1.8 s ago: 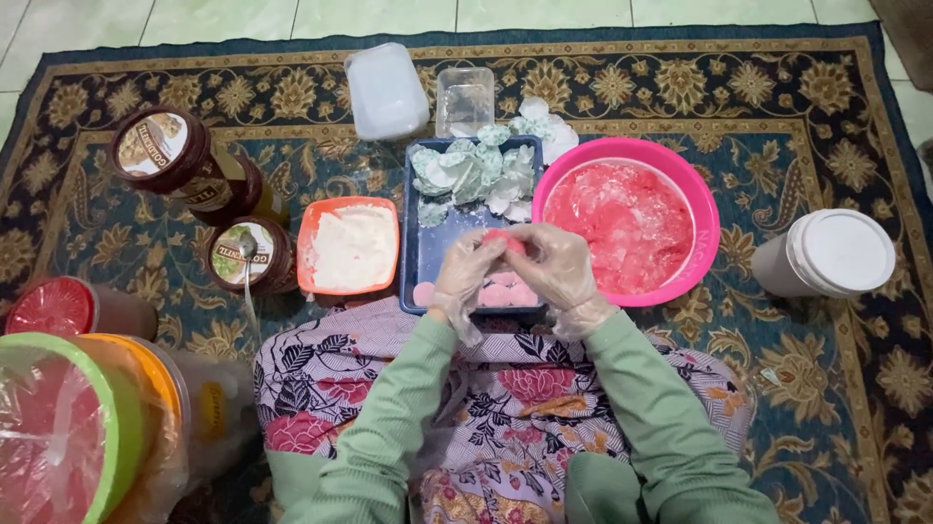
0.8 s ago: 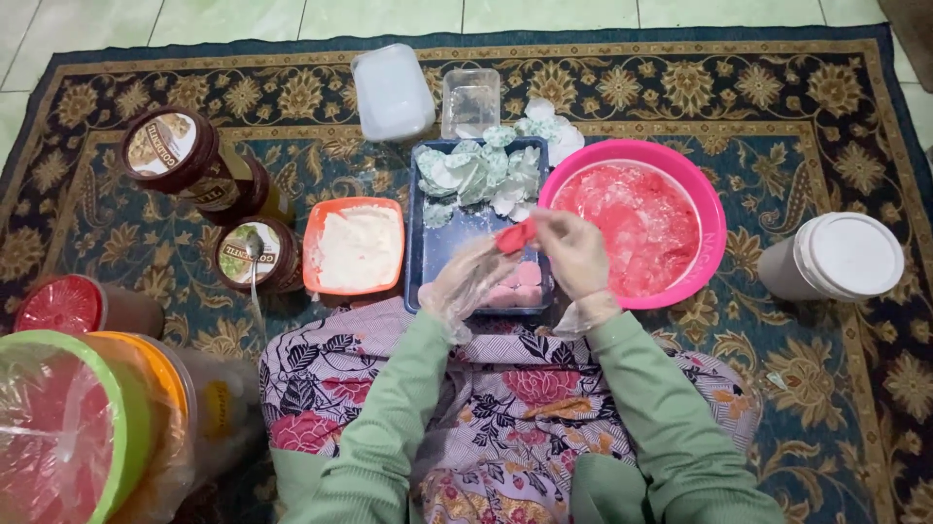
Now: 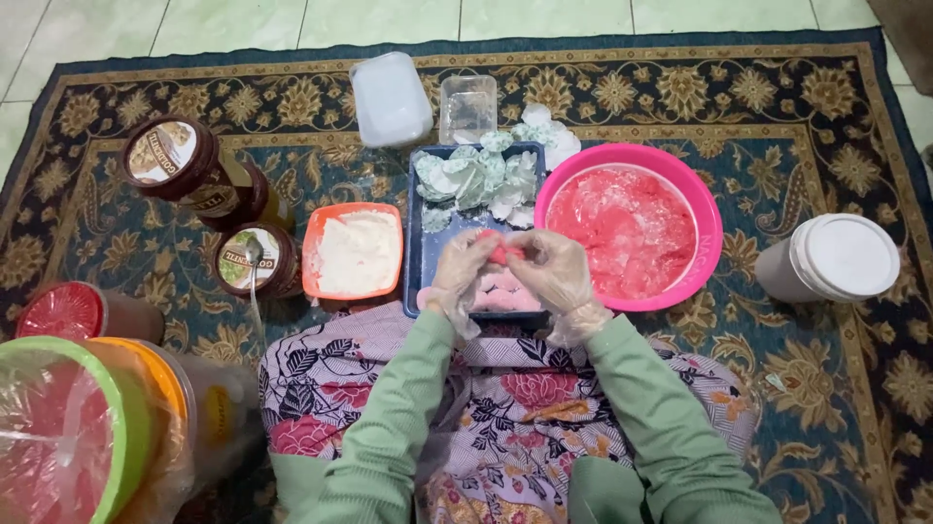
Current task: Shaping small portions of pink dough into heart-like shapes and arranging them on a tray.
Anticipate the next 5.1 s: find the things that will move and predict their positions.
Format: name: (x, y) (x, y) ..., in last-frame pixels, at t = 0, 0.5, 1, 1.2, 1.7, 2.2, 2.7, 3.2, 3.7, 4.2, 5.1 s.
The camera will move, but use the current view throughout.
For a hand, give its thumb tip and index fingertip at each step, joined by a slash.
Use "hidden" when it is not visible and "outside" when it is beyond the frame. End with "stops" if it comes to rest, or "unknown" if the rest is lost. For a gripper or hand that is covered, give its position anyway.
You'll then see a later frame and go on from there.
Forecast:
small piece of pink dough: (499, 249) (500, 234) (515, 248) (508, 242) (494, 246) (499, 234) (517, 245) (507, 246) (497, 234) (511, 242) (496, 244)
left hand: (502, 235)/(499, 239) (456, 226)/(464, 225) (502, 240)/(519, 239) (495, 240)/(507, 227) (491, 234)/(492, 229) (488, 252)/(469, 235) (507, 241)/(519, 235) (503, 238)/(506, 235) (467, 231)/(469, 227) (512, 238)/(516, 228) (489, 224)/(492, 229)
right hand: (501, 258)/(501, 243) (538, 234)/(545, 218) (503, 248)/(512, 216) (495, 263)/(520, 207) (501, 260)/(496, 250) (547, 219)/(563, 196) (504, 252)/(528, 199) (500, 256)/(503, 238) (524, 234)/(534, 217) (506, 247)/(513, 220) (507, 259)/(509, 246)

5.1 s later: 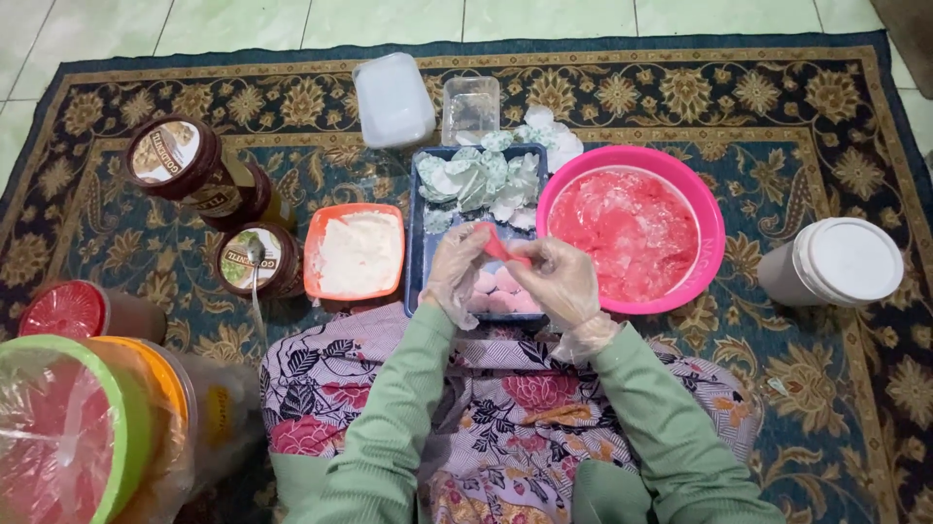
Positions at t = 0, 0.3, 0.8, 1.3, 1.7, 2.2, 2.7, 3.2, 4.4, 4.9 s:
left hand: (490, 227)/(493, 232) (473, 236)/(476, 236) (506, 243)/(518, 243) (509, 244)/(509, 242) (467, 226)/(471, 230) (474, 229)/(493, 233) (490, 247)/(506, 231) (493, 238)/(494, 234) (495, 241)/(502, 231) (497, 245)/(496, 240)
right hand: (508, 262)/(510, 249) (523, 242)/(533, 227) (498, 255)/(510, 225) (489, 264)/(498, 246) (505, 260)/(508, 247) (545, 229)/(551, 200) (500, 271)/(517, 217) (503, 271)/(502, 258) (497, 270)/(509, 228) (496, 274)/(499, 266)

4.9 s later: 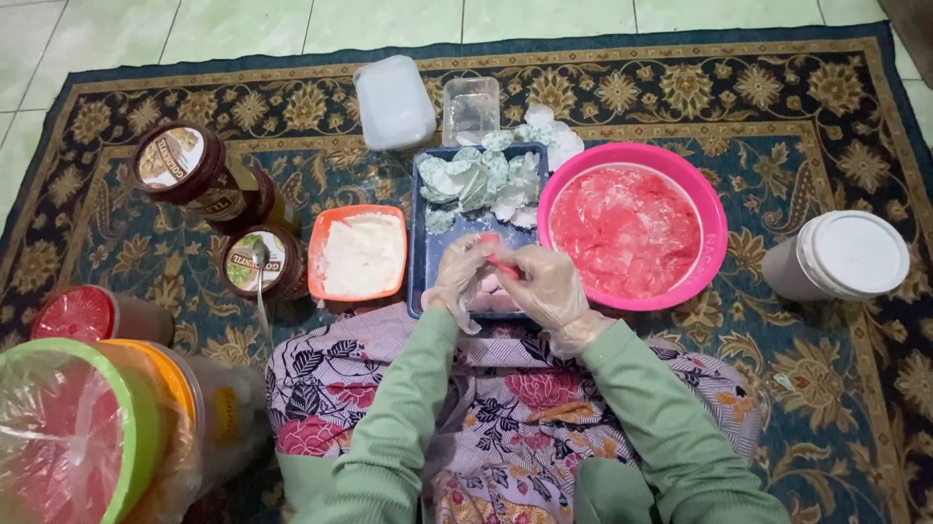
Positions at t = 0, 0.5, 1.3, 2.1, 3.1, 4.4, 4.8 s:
left hand: (497, 243)/(496, 238) (468, 241)/(471, 240) (492, 232)/(505, 233) (467, 232)/(468, 228) (514, 240)/(515, 239) (497, 236)/(519, 235) (511, 242)/(510, 239)
right hand: (496, 272)/(497, 263) (505, 249)/(528, 214) (493, 262)/(499, 232) (511, 252)/(513, 243) (496, 266)/(499, 248) (495, 258)/(525, 204) (498, 263)/(501, 245)

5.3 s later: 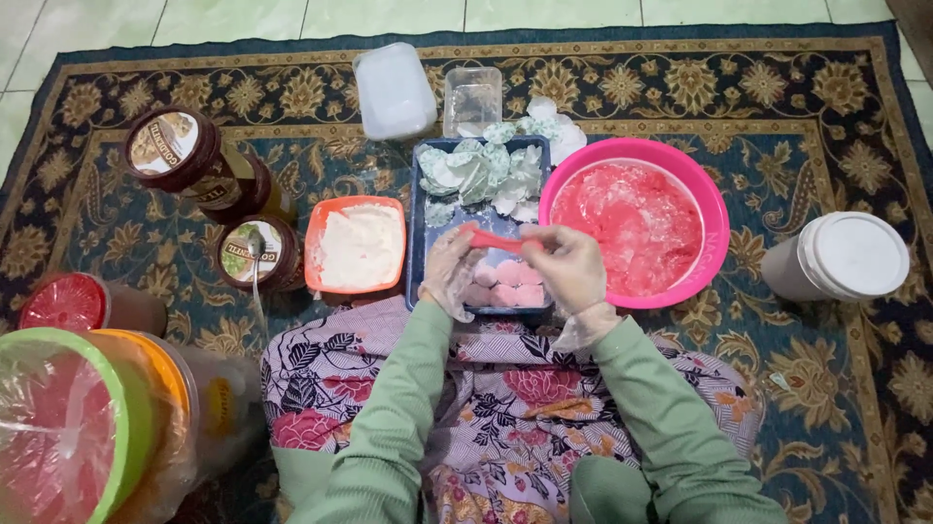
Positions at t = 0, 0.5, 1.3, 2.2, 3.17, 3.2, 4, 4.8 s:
small piece of pink dough: (499, 242) (512, 236) (513, 244) (518, 243) (516, 228) (518, 226) (509, 234) (515, 229)
left hand: (472, 232)/(474, 227) (490, 219)/(511, 218) (510, 232)/(514, 231) (512, 238)/(528, 230) (489, 228)/(492, 218) (487, 227)/(490, 216) (504, 232)/(514, 220) (489, 229)/(495, 221)
right hand: (520, 246)/(521, 232) (539, 227)/(552, 187) (510, 258)/(515, 240) (512, 248)/(513, 239) (546, 231)/(556, 218) (550, 228)/(559, 216) (511, 255)/(532, 201) (545, 230)/(556, 221)

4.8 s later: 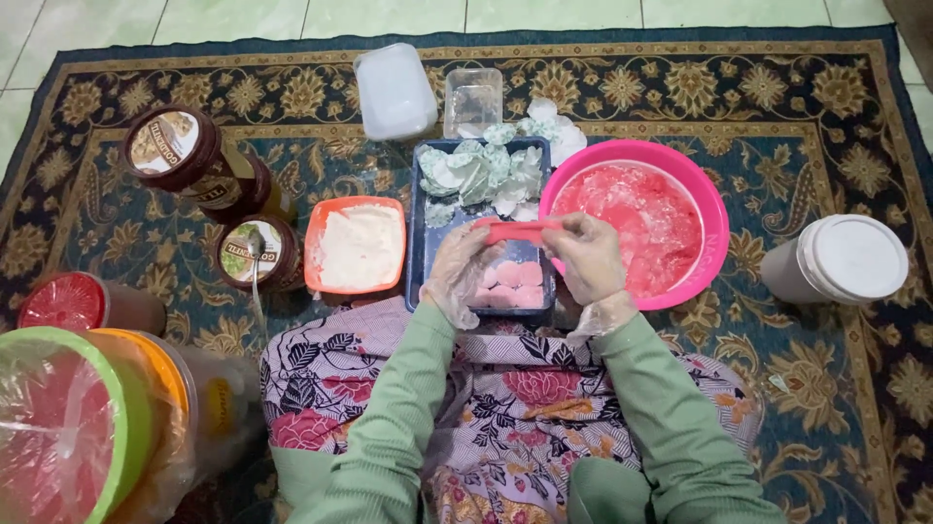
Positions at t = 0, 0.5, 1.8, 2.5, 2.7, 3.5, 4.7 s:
small piece of pink dough: (515, 230) (516, 240) (510, 244) (516, 248) (513, 252) (513, 251) (506, 248)
left hand: (488, 230)/(494, 222) (514, 253)/(527, 235) (495, 241)/(500, 238) (504, 239)/(523, 236) (509, 242)/(513, 232) (520, 246)/(518, 240) (504, 230)/(507, 232)
right hand: (544, 231)/(555, 223) (513, 246)/(514, 235) (537, 236)/(541, 224) (505, 259)/(519, 217) (496, 273)/(505, 225) (518, 256)/(516, 242) (498, 284)/(509, 220)

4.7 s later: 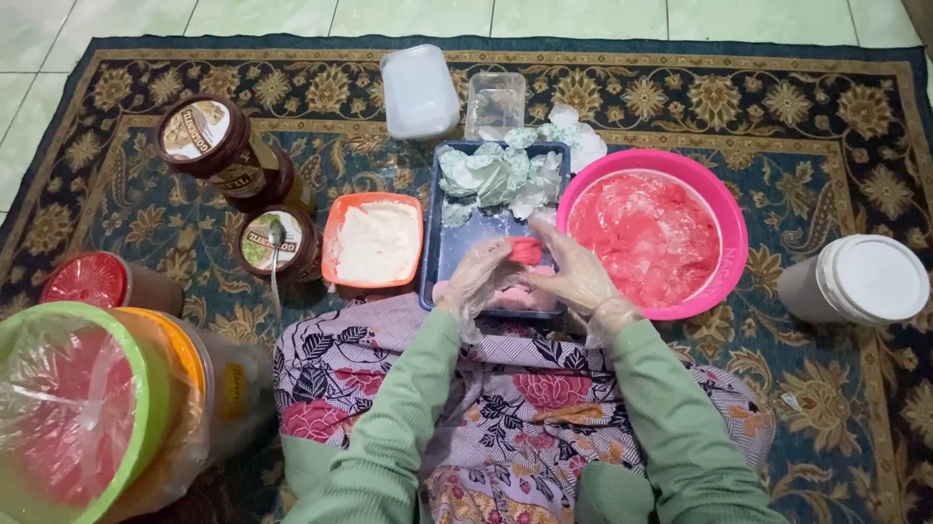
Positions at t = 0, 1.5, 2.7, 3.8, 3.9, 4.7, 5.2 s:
left hand: (524, 232)/(525, 235) (539, 268)/(539, 248) (535, 258)/(530, 233) (524, 245)/(533, 236) (531, 254)/(534, 238) (524, 249)/(518, 242) (520, 246)/(517, 238)
right hand: (515, 286)/(528, 223) (532, 255)/(533, 241) (535, 253)/(532, 235) (516, 256)/(517, 239) (519, 250)/(522, 240) (514, 259)/(519, 246) (549, 241)/(554, 229)

